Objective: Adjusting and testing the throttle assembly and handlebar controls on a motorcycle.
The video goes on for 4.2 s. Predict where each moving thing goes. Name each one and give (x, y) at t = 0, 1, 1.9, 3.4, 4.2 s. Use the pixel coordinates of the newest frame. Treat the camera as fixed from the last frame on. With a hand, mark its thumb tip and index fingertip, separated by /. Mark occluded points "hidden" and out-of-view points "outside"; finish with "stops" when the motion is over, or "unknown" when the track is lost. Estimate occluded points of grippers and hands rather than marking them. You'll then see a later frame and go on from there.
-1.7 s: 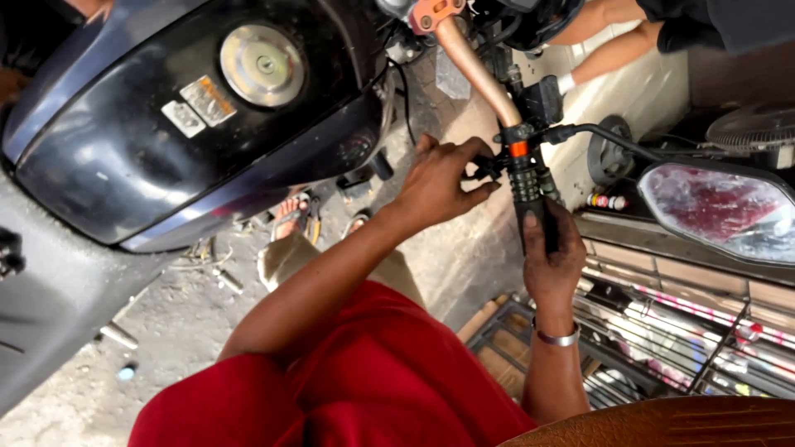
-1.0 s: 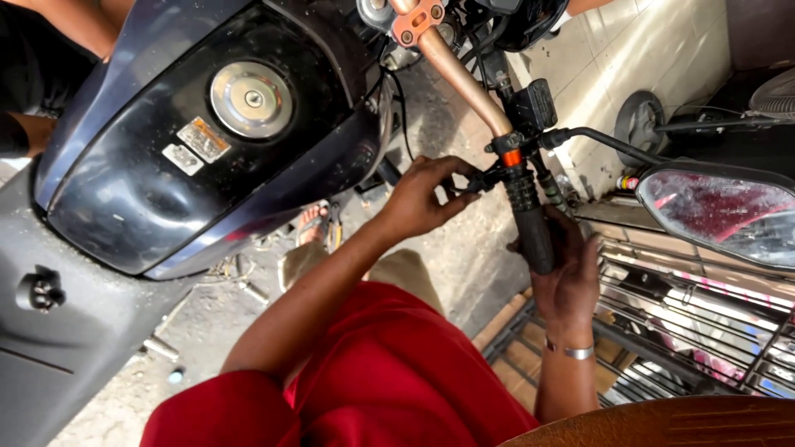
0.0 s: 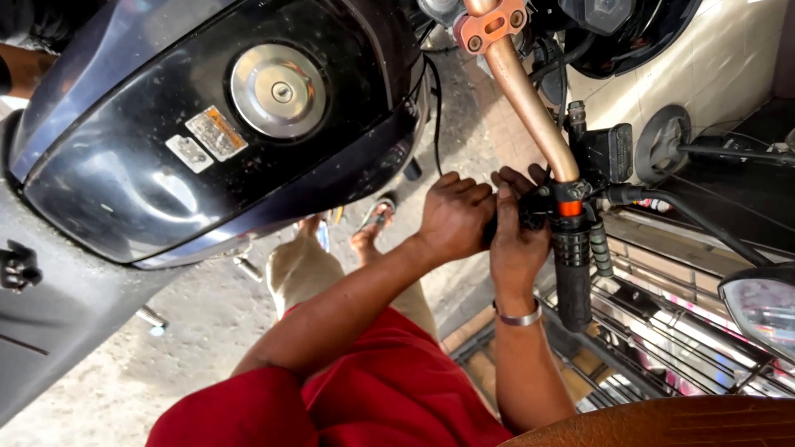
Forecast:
black switch housing with cables: (532, 207) (516, 198) (510, 192) (491, 199) (488, 197)
left hand: (503, 207)/(489, 213) (490, 217)/(479, 214) (489, 181)/(471, 200) (459, 185)/(461, 204) (475, 161)/(481, 183)
right hand: (500, 189)/(520, 169) (473, 188)/(483, 184) (502, 175)/(500, 156) (491, 187)/(484, 200) (463, 216)/(477, 199)

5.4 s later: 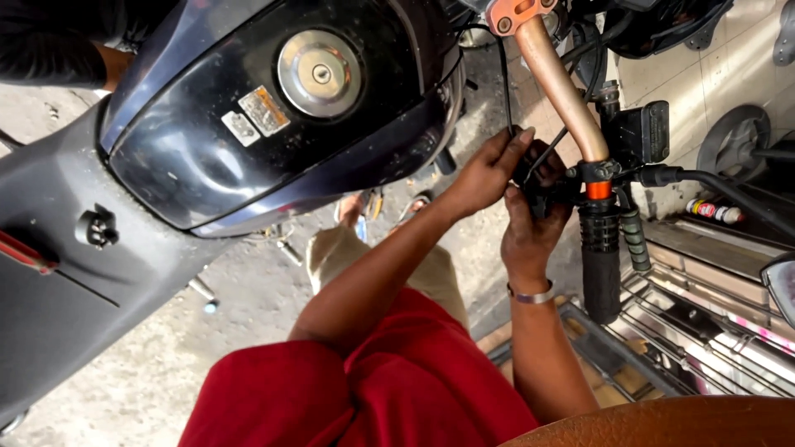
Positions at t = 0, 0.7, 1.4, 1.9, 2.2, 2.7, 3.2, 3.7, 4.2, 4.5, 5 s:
black switch housing with cables: (547, 195) (552, 202) (530, 203) (530, 198) (527, 198) (535, 203) (534, 189) (528, 189) (521, 177) (517, 178) (530, 196)
black throttle grip with metal rings: (601, 266) (601, 266) (597, 262) (591, 256) (592, 254) (595, 258) (598, 262) (584, 237) (582, 245) (581, 249) (570, 240)
left hand: (530, 134)/(535, 149) (548, 163)/(551, 150) (541, 175)/(511, 166) (542, 177)/(507, 159) (537, 177)/(506, 160) (532, 184)/(514, 169) (517, 171)/(539, 176) (526, 170)/(522, 156) (507, 181)/(522, 130) (543, 204)/(531, 163) (530, 209)/(547, 182)
right hand: (507, 186)/(545, 164) (530, 209)/(556, 169) (607, 275)/(617, 250) (605, 273)/(605, 246) (598, 267)/(616, 235) (593, 271)/(617, 246) (595, 274)/(620, 250) (587, 237)/(602, 200) (591, 242)/(606, 208) (595, 248)/(609, 212) (581, 234)/(589, 203)

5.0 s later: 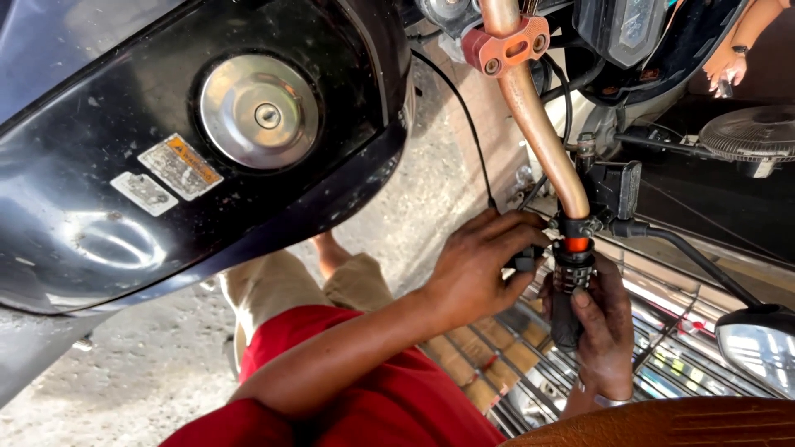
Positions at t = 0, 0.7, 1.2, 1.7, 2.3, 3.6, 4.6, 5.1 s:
black switch housing with cables: (525, 255) (530, 258) (534, 254) (536, 253) (528, 251) (541, 248) (537, 253) (522, 249)
black throttle grip with metal rings: (569, 302) (568, 305) (573, 310) (584, 319) (583, 306) (577, 320) (579, 309) (577, 314)
left hand: (525, 267)/(544, 243) (526, 269)/(555, 243) (547, 263)/(557, 249) (543, 249)/(565, 248) (541, 253)/(546, 253) (534, 249)/(555, 240) (547, 250)/(556, 245) (529, 248)/(535, 242)
right hand: (576, 294)/(574, 254) (572, 290)/(562, 269) (574, 290)/(570, 287) (586, 302)/(578, 298) (572, 303)/(593, 278) (581, 306)/(569, 285) (556, 301)/(588, 273) (566, 303)/(577, 274)

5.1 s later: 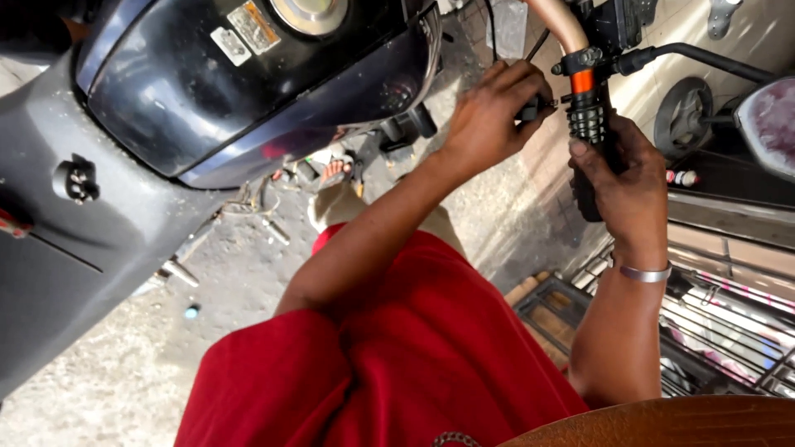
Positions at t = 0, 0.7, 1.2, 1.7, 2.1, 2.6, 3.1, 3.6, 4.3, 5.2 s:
black switch housing with cables: (532, 109) (545, 99) (549, 102) (548, 110) (548, 113) (551, 115) (553, 109) (558, 104) (556, 104) (572, 94)
left hand: (538, 108)/(542, 98) (540, 108)/(548, 89) (536, 105)/(560, 81) (539, 109)/(565, 85) (541, 111)/(560, 93) (556, 106)/(563, 93) (550, 122)/(563, 84) (555, 113)/(569, 79) (549, 91)/(561, 88) (595, 35)/(577, 75)
right hand: (575, 144)/(586, 119) (581, 139)/(576, 130) (574, 143)/(581, 128) (572, 146)/(588, 118) (563, 149)/(588, 142) (556, 146)/(599, 136) (564, 157)/(606, 130) (576, 147)/(603, 129) (580, 162)/(580, 143) (593, 179)/(575, 178)

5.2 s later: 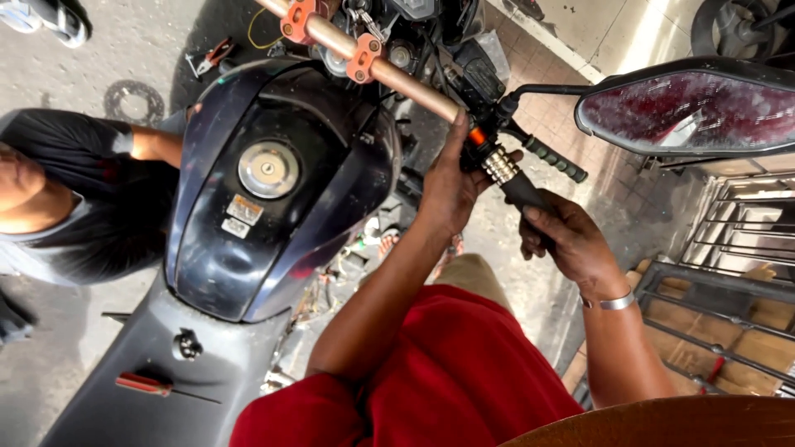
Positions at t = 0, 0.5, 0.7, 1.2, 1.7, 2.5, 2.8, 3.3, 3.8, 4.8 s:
right hand: (527, 208)/(516, 211) (530, 200)/(518, 211) (525, 208)/(514, 207) (555, 193)/(522, 210) (574, 200)/(524, 206) (563, 203)/(517, 206) (546, 205)/(511, 206) (534, 210)/(512, 209) (531, 211)/(512, 211) (527, 214)/(523, 199)

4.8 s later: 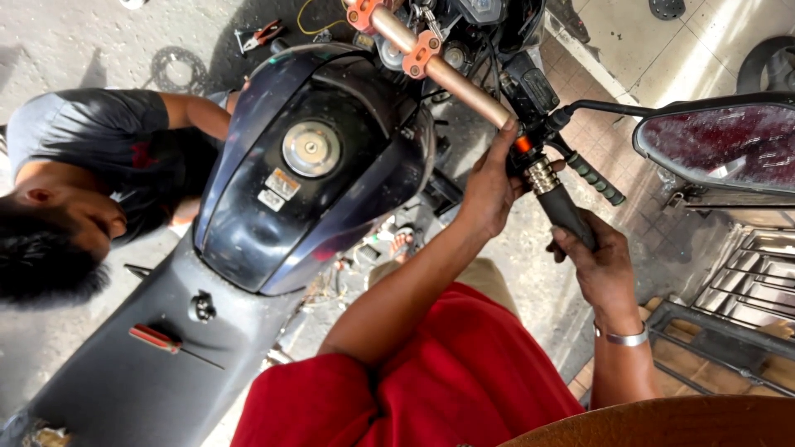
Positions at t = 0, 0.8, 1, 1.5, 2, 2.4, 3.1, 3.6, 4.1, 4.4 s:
left hand: (518, 116)/(521, 132) (517, 114)/(522, 133) (514, 119)/(519, 137) (514, 119)/(518, 135) (521, 110)/(525, 130) (524, 110)/(526, 130) (535, 122)/(531, 127) (542, 133)/(521, 129) (539, 118)/(524, 132) (525, 110)/(505, 125)
right hand: (562, 228)/(558, 213) (557, 226)/(559, 211) (582, 220)/(546, 207) (562, 222)/(548, 212) (567, 223)/(542, 219) (573, 260)/(538, 242) (608, 266)/(601, 270) (590, 272)/(586, 276) (581, 264)/(567, 241) (593, 161)/(539, 176)

